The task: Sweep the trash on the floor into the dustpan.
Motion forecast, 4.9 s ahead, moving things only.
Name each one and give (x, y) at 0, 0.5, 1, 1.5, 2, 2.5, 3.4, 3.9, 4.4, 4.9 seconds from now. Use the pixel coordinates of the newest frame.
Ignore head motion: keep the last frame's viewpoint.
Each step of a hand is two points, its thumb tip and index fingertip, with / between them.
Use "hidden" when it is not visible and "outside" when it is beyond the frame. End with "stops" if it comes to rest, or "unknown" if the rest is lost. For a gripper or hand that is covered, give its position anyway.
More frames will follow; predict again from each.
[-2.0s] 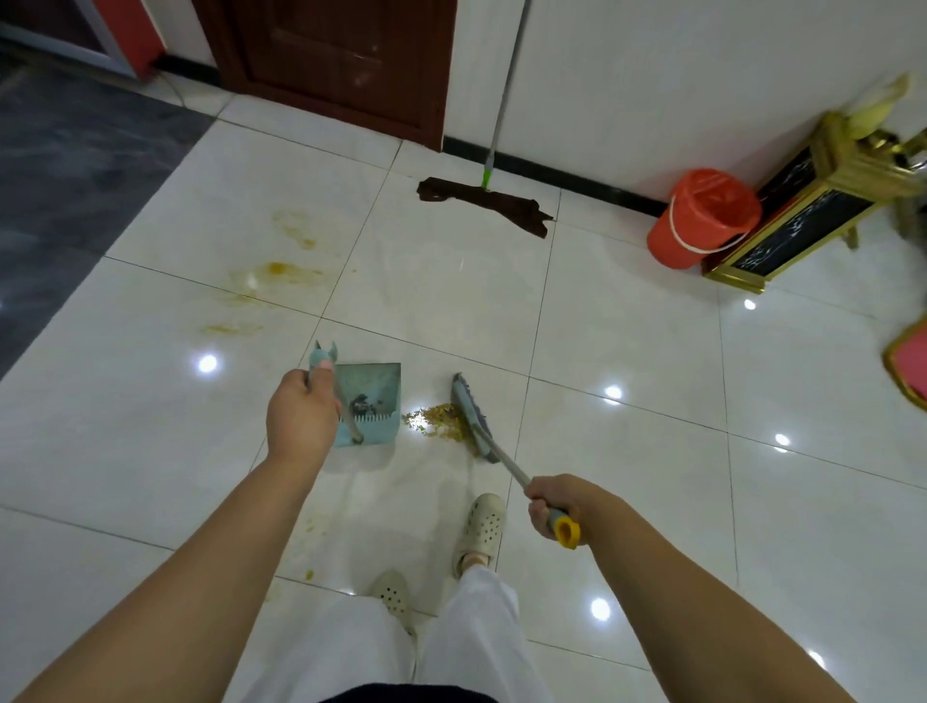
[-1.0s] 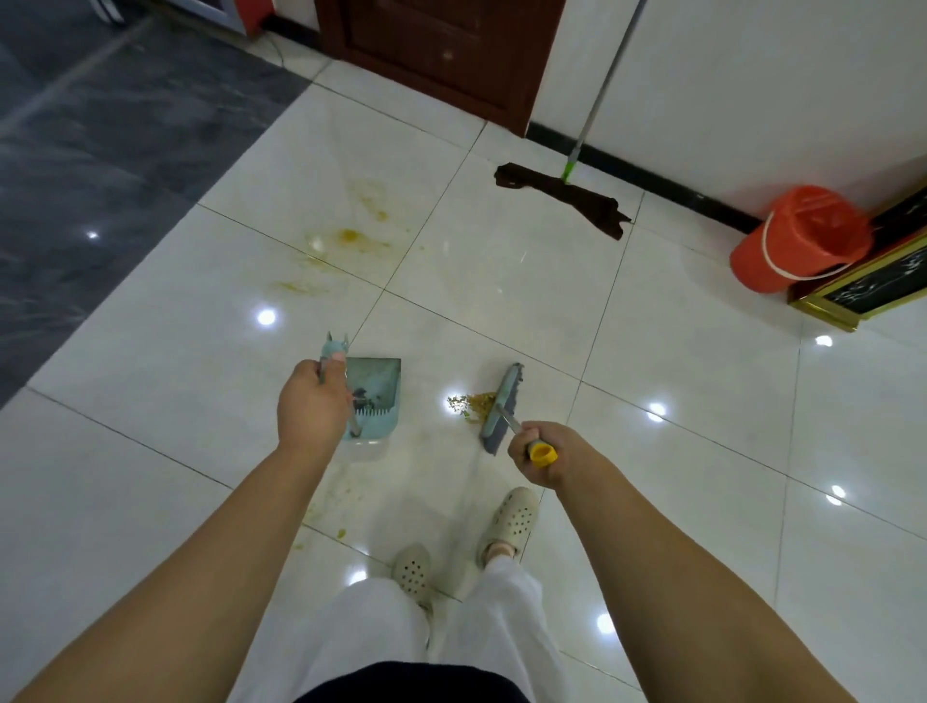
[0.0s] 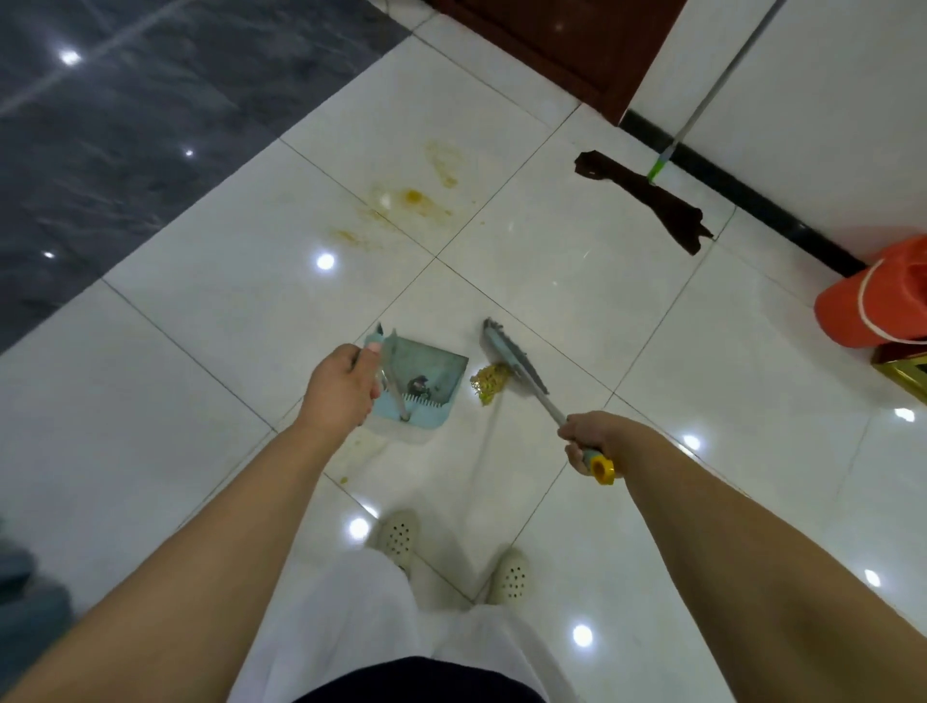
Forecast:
teal long-handled dustpan: (416, 386) (496, 479) (549, 515) (555, 507) (553, 524) (550, 550) (521, 567) (465, 628) (433, 665) outside
teal broom with yellow-tipped handle: (545, 400) (608, 431) (613, 440) (615, 487) (629, 478) (630, 480) (613, 559) (591, 555) (553, 652) (550, 634)
pile of yellowish food scraps: (490, 381) (555, 435) (572, 448) (571, 483) (570, 521) (564, 545) (535, 576) (473, 643) (443, 696) outside
left hand: (374, 339)/(373, 374) (455, 434)/(456, 470) (503, 470)/(497, 503) (519, 460)/(510, 491) (512, 487)/(507, 517) (501, 523)/(498, 554) (481, 527)/(470, 561) (426, 590)/(417, 629) (401, 616)/(390, 655) (371, 667)/outside
right hand: (561, 438)/(560, 441) (649, 471)/(636, 459) (643, 478)/(638, 474) (673, 522)/(650, 506) (699, 511)/(678, 498) (699, 513)/(679, 508) (694, 600)/(665, 578) (664, 608)/(642, 577) (649, 702)/(620, 663) (600, 699)/(589, 672)

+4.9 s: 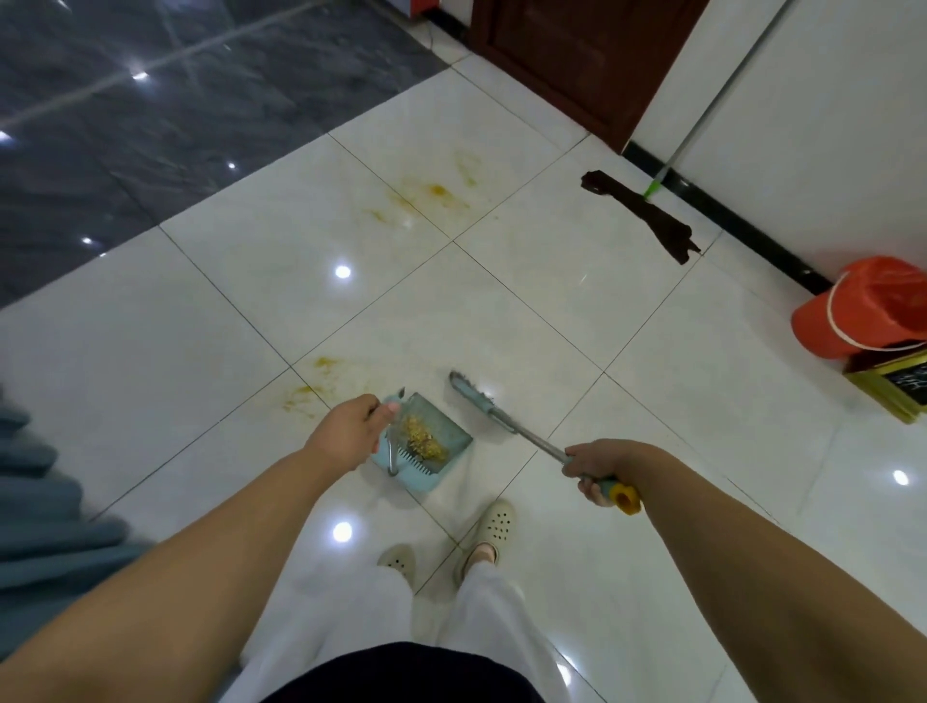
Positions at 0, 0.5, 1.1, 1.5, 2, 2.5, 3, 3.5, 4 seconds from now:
teal long-handled dustpan: (420, 445) (399, 467) (429, 502) (470, 535) (469, 575) (434, 600) (419, 638) (382, 685) outside
teal broom with yellow-tipped handle: (532, 436) (510, 478) (553, 444) (554, 524) (589, 491) (522, 576) (553, 594) (565, 661) outside
pile of yellowish food scraps: (423, 439) (402, 460) (430, 496) (475, 532) (474, 568) (438, 590) (422, 633) (389, 678) (379, 698)
left hand: (393, 400)/(381, 428) (381, 422)/(365, 453) (386, 478)/(376, 511) (420, 503)/(419, 543) (397, 560)/(393, 607) (375, 576)/(362, 629) (353, 610)/(332, 662) (328, 646)/(299, 697) (333, 655)/outside
right hand: (568, 478)/(561, 470) (590, 519)/(572, 503) (581, 475)/(588, 482) (612, 543)/(603, 538) (625, 519)/(623, 517) (582, 601)/(570, 592) (617, 655)/(603, 628) outside outside

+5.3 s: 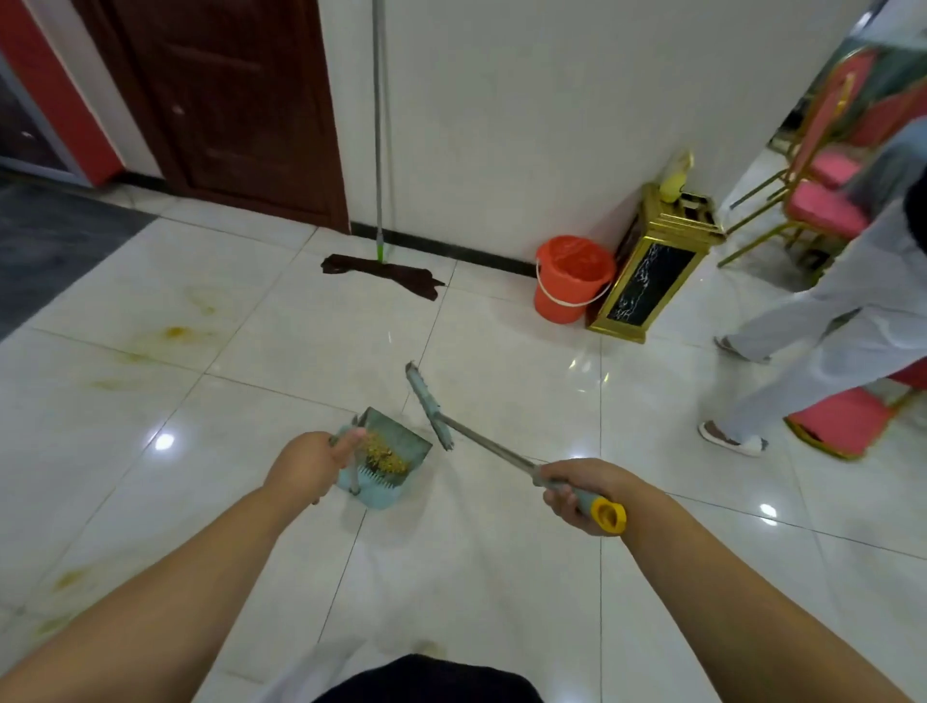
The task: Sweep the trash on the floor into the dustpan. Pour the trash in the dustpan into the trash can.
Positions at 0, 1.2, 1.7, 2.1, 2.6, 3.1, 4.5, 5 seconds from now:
teal long-handled dustpan: (381, 459) (593, 180) (631, 138) (634, 124) (640, 125) (639, 153) (635, 147) (631, 148)
teal broom with yellow-tipped handle: (488, 444) (664, 182) (682, 170) (678, 188) (684, 179) (686, 191) (681, 186) (677, 186)
pile of yellowish food scraps: (382, 457) (551, 249) (570, 214) (578, 209) (594, 203) (588, 238) hidden hidden
left hand: (366, 426)/(342, 470) (578, 152)/(557, 182) (619, 127)/(597, 136) (631, 119)/(610, 116) (640, 156)/(624, 148) (618, 198)/(610, 192) (602, 195)/(593, 187) (607, 189)/(595, 181)
right hand: (534, 479)/(539, 487) (697, 208)/(695, 219) (711, 192)/(703, 207) (700, 205)/(695, 217) (703, 196)/(694, 209) (701, 212)/(699, 217) (696, 207)/(693, 212) (694, 206)/(688, 212)

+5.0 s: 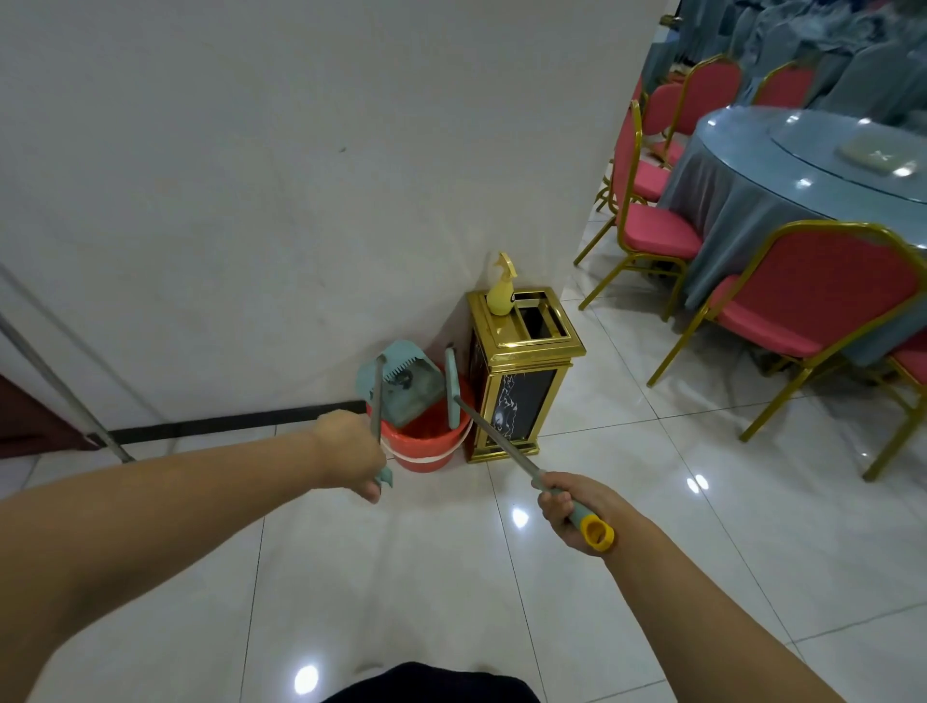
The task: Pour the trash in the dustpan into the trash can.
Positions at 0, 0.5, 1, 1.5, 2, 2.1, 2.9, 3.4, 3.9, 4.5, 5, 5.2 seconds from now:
teal long-handled dustpan: (400, 383) (367, 390) (322, 445) (309, 503) (383, 479) (419, 472) (519, 421) (498, 416) (486, 421) (487, 416) (465, 415) (461, 410)
teal broom with yellow-tipped handle: (500, 438) (477, 403) (388, 396) (328, 404) (420, 366) (458, 362) (563, 354) (531, 356) (524, 354) (531, 343) (522, 329) (515, 330)
left hand: (378, 490)/(357, 467) (358, 332)/(320, 369) (244, 304)/(252, 356) (342, 359)/(338, 416) (441, 373)/(436, 414) (463, 362)/(459, 403) (550, 409)/(561, 430) (527, 429)/(540, 446) (529, 472)/(520, 420) (534, 458)/(534, 442) (536, 434)/(529, 427) (538, 434)/(530, 430)
right hand: (538, 481)/(533, 485) (522, 430)/(519, 437) (446, 381)/(435, 390) (405, 336)/(381, 361) (483, 274)/(459, 330) (508, 272)/(483, 329) (562, 354)/(557, 362) (554, 360)/(544, 362) (555, 369)/(544, 369) (566, 359)/(549, 356) (545, 340)/(537, 333) (540, 341)/(533, 335)

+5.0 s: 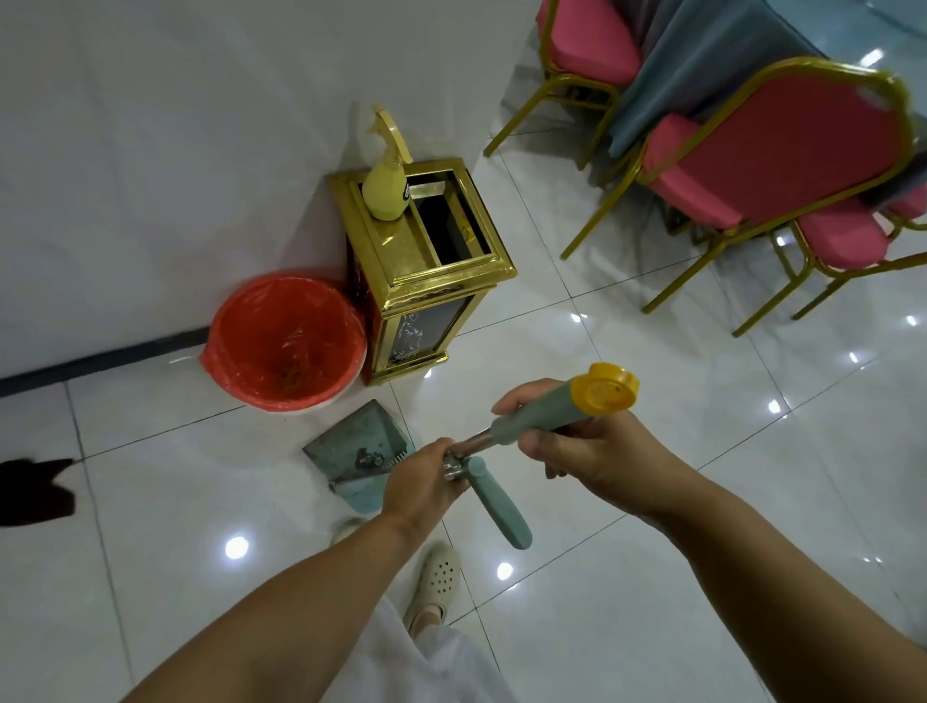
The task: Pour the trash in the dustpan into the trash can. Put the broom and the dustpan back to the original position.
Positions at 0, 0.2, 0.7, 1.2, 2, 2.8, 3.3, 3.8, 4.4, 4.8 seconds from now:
teal long-handled dustpan: (361, 455) (352, 456) (346, 474) (482, 574) (360, 446) (360, 446) hidden hidden hidden hidden
teal broom with yellow-tipped handle: (472, 444) (458, 450) (475, 488) (537, 551) outside hidden hidden hidden hidden hidden
left hand: (475, 475)/(462, 461) (480, 492)/(466, 473) (430, 463)/(425, 427) (463, 507)/(456, 479) outside unknown
right hand: (515, 434)/(496, 413) (506, 441)/(490, 425) (492, 450)/(478, 437) (508, 479)/(497, 436) outside outside unknown

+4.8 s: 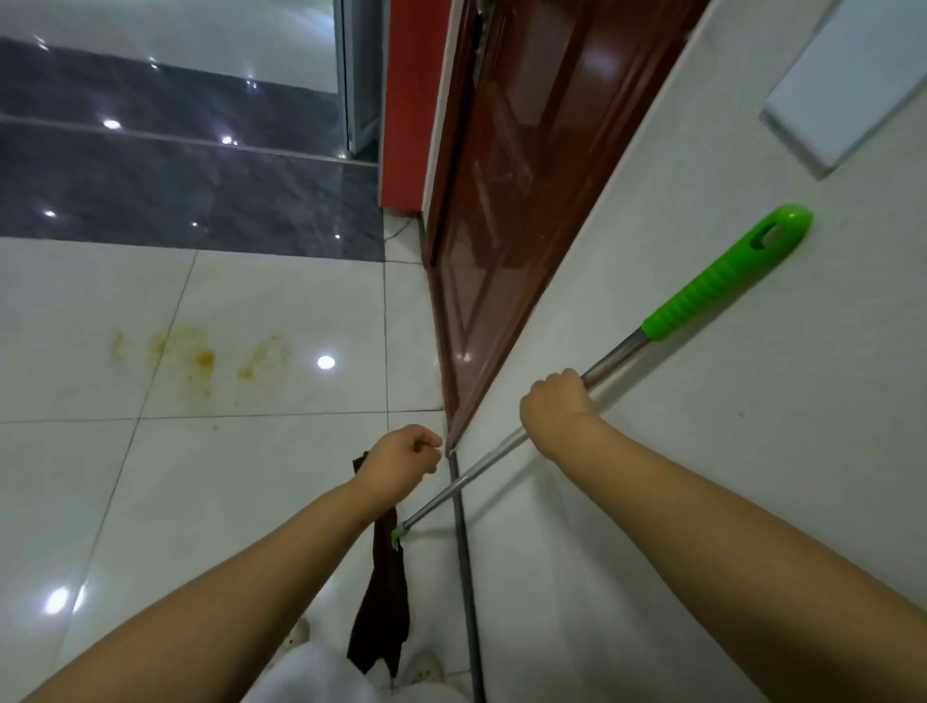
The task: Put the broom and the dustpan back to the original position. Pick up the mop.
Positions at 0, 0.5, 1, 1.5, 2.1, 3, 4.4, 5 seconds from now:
mop with green grip and brown cloth head: (572, 388) (520, 394) (420, 387) (329, 410) (305, 495) (220, 565) (239, 372) (293, 368)
left hand: (436, 449)/(440, 446) (371, 506)/(379, 500) (174, 578)/(193, 569) (0, 634)/(26, 624) outside/(20, 631) (152, 615)/(170, 596) (220, 344)/(227, 345) (277, 343)/(279, 336)
right hand: (547, 420)/(540, 410) (508, 414)/(502, 414) (380, 398)/(376, 391) (255, 437)/(255, 436) (234, 554)/(245, 540) (129, 643)/(92, 675) (214, 332)/(204, 323) (265, 323)/(253, 307)

